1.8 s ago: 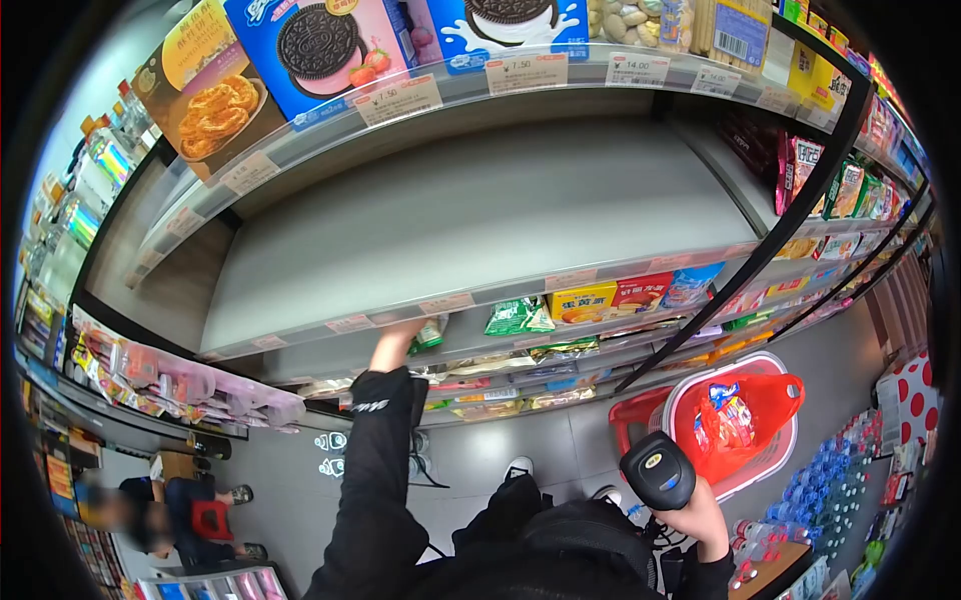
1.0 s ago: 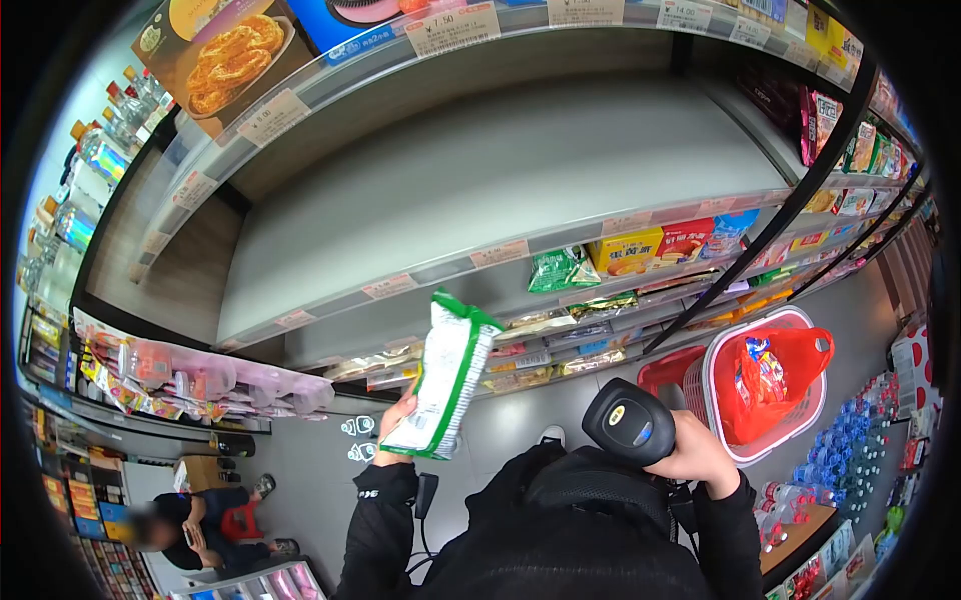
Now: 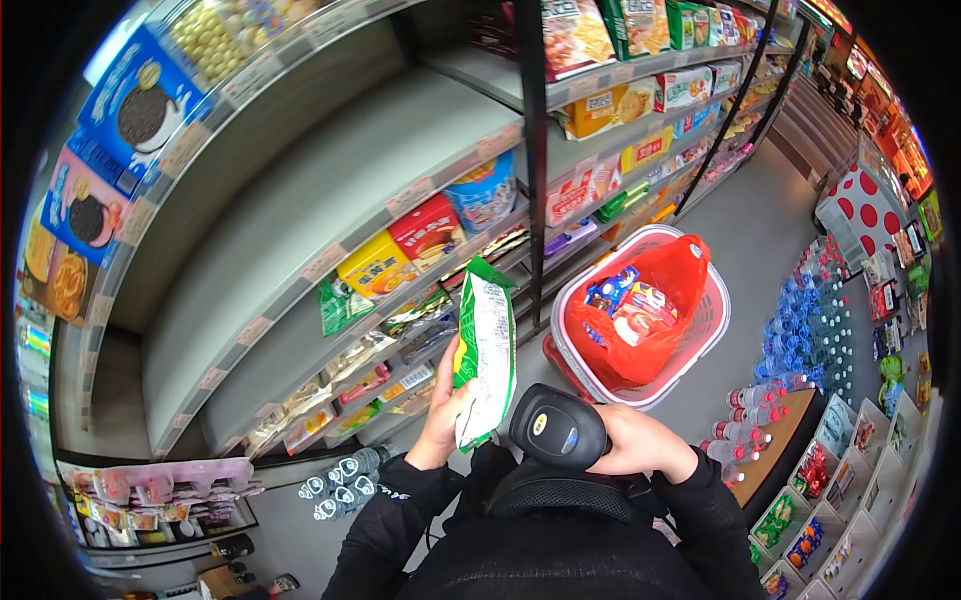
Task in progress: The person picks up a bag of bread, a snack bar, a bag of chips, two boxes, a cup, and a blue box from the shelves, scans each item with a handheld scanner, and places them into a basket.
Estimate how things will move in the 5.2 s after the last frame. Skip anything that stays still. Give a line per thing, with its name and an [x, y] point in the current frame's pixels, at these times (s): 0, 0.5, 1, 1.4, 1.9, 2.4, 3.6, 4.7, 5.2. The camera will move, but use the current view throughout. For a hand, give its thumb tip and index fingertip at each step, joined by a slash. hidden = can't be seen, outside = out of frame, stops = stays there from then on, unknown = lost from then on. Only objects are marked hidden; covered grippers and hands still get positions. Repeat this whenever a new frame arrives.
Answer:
black handheld barcode scanner: [557, 427] [680, 378] [722, 353] [730, 340] [731, 343] [739, 345] [750, 368] [633, 374] [514, 387]
green and white snack bag: [485, 354] [586, 305] [621, 290] [630, 279] [634, 283] [663, 293] [656, 266] stops
left hand: [477, 384]/[464, 334] [615, 336]/[571, 285] [661, 324]/[613, 277] [667, 316]/[628, 267] [663, 318]/[637, 270] [688, 313]/[667, 267] [668, 282]/[664, 260] [332, 278]/[328, 271] [309, 285]/[313, 276]
right hand: [580, 469]/[569, 428] [698, 415]/[683, 378] [728, 393]/[715, 361] [734, 378]/[717, 343] [738, 377]/[719, 348] [742, 376]/[729, 361] [746, 391]/[738, 375] [635, 423]/[628, 390] [513, 436]/[509, 403]

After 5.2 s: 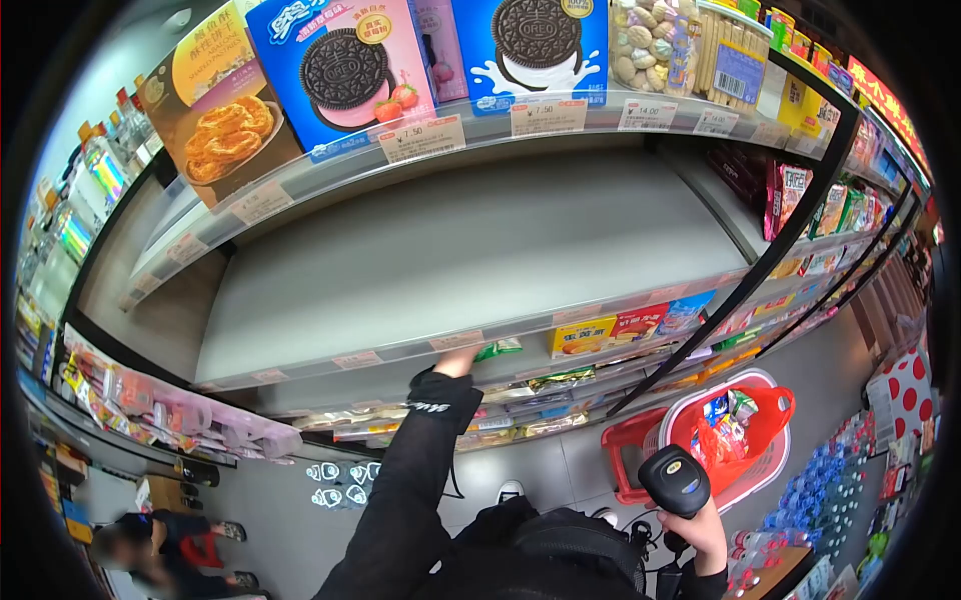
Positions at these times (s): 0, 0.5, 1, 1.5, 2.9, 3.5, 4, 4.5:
black handheld barcode scanner: [674, 480] [583, 449] [505, 424] [502, 429] [724, 501] [797, 515] [795, 533] [790, 514]
green and white snack bag: [497, 349] [425, 392] [439, 401] [440, 402] [657, 452] [768, 425] [749, 404] [750, 413]
left hand: [488, 307]/[489, 298] [397, 376]/[429, 378] [431, 409]/[408, 370] [431, 408]/[405, 371] [666, 477]/[650, 430] [768, 445]/[771, 423] [762, 440]/[760, 433] [747, 467]/[749, 456]
right hand: [659, 519]/[663, 492] [575, 489]/[578, 464] [508, 466]/[507, 462] [502, 470]/[503, 468] [724, 535]/[714, 513] [789, 537]/[785, 521] [788, 550]/[784, 535] [781, 536]/[777, 521]

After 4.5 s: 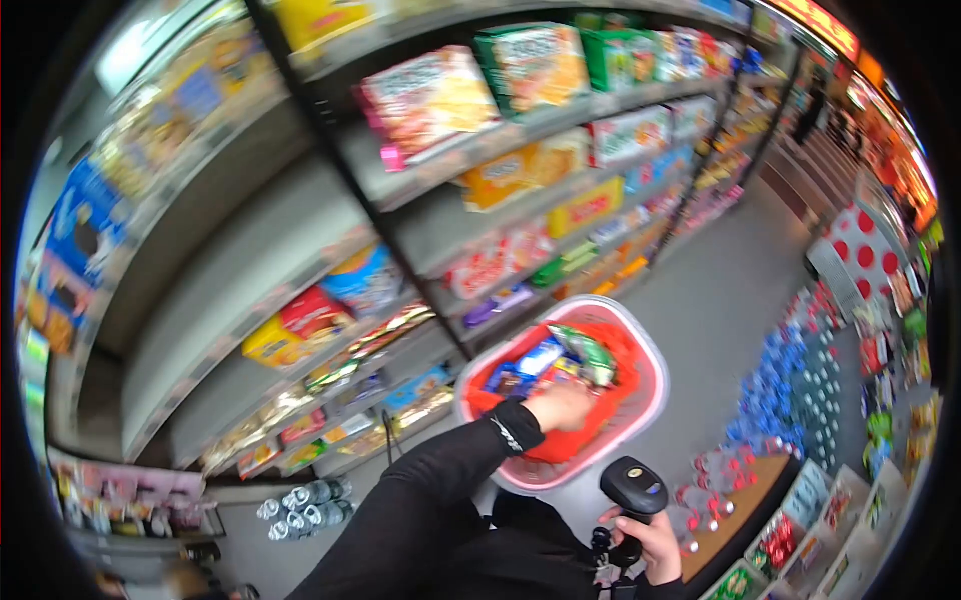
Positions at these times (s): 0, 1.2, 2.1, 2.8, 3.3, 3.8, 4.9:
black handheld barcode scanner: [634, 487] [392, 471] [274, 439] [256, 458] [249, 475] [242, 498] [359, 498]
yellow egg-yolk pie box: [275, 343] [287, 340] [239, 446] [233, 455] [238, 444] [247, 444] [339, 452]
left hand: [576, 424]/[582, 407] [285, 361]/[263, 328] [219, 452]/[211, 416] [224, 449]/[248, 452] [224, 451]/[240, 443] [219, 450]/[242, 440] [305, 447]/[337, 450]
right hand: [617, 522]/[615, 496] [383, 510]/[387, 481] [274, 474]/[275, 447] [260, 488]/[260, 460] [257, 502]/[253, 478] [255, 514]/[253, 496] [376, 540]/[378, 504]

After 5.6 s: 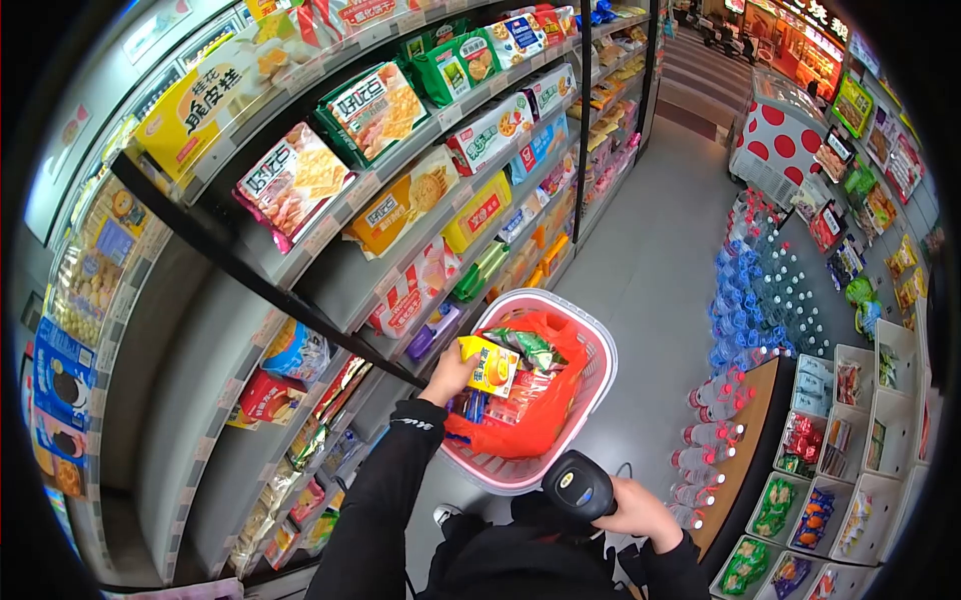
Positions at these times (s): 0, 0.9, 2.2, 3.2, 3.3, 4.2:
black handheld barcode scanner: [578, 486] [582, 476] [431, 498] [274, 537] [271, 544] [265, 569]
yellow egg-yolk pie box: [240, 418] [240, 418] hidden [263, 538] [262, 545] [246, 529]
left hand: [478, 355]/[462, 343] [486, 399]/[488, 380] [243, 416]/[237, 412] [237, 536]/[254, 525] [235, 538]/[252, 527] [229, 536]/[246, 521]
right hand: [592, 521]/[586, 488] [594, 511]/[589, 481] [443, 535]/[439, 510] [286, 562]/[277, 539] [283, 567]/[273, 545] [279, 582]/[273, 565]

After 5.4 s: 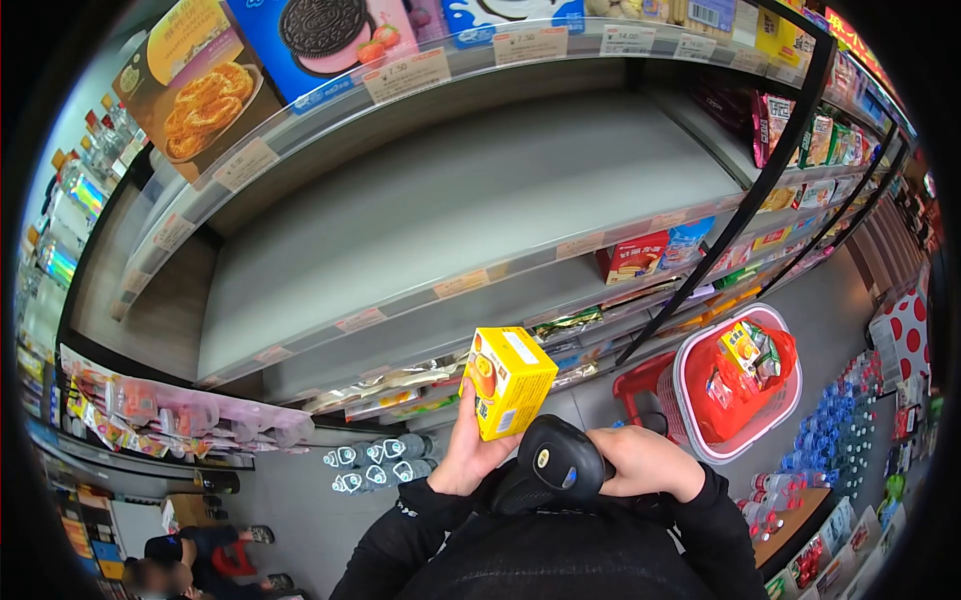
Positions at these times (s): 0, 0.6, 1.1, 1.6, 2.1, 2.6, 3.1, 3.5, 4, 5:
black handheld barcode scanner: [560, 457] [640, 443] [726, 453] [794, 469] [801, 475] [794, 476] [758, 421] [749, 415] [759, 439] [746, 417]
yellow egg-yolk pie box: [509, 381] [562, 382] [667, 381] [772, 360] [767, 377] [779, 370] [763, 359] [754, 372] [749, 391] [753, 395]
left hand: [464, 378]/[512, 372] [530, 374]/[571, 375] [658, 371]/[650, 360] [773, 373]/[770, 342] [762, 398]/[770, 369] [776, 392]/[781, 362] [763, 370]/[756, 340] [756, 377]/[745, 348] [752, 380]/[725, 374] [668, 289]/[663, 245]
right hand: [593, 486]/[586, 456] [663, 479]/[654, 445] [735, 487]/[731, 458] [795, 494]/[794, 474] [801, 499]/[802, 482] [795, 500]/[795, 481] [770, 436]/[762, 421] [763, 428]/[757, 416] [771, 454]/[769, 442] [754, 446]/[750, 415]

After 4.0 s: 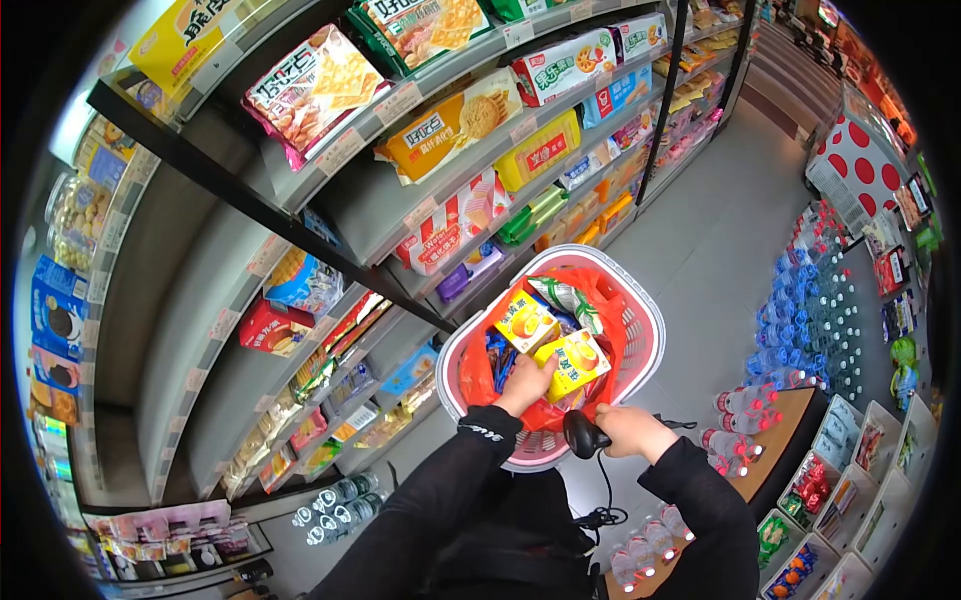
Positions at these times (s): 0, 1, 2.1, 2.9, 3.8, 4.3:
black handheld barcode scanner: [584, 433] [410, 470] [350, 482] [336, 484] [341, 498] [353, 492]
red cake box: [275, 327] [281, 324] [271, 383] [349, 437] [394, 436] [403, 428]
left hand: [555, 357]/[523, 358] [266, 370]/[233, 344] [261, 418]/[218, 411] [297, 428]/[325, 428] [348, 428]/[368, 428] [354, 425]/[377, 420]
right hand: [612, 448]/[605, 431] [427, 504]/[418, 466] [365, 518]/[355, 477] [344, 518]/[344, 486] [350, 524]/[356, 505] [365, 522]/[370, 499]

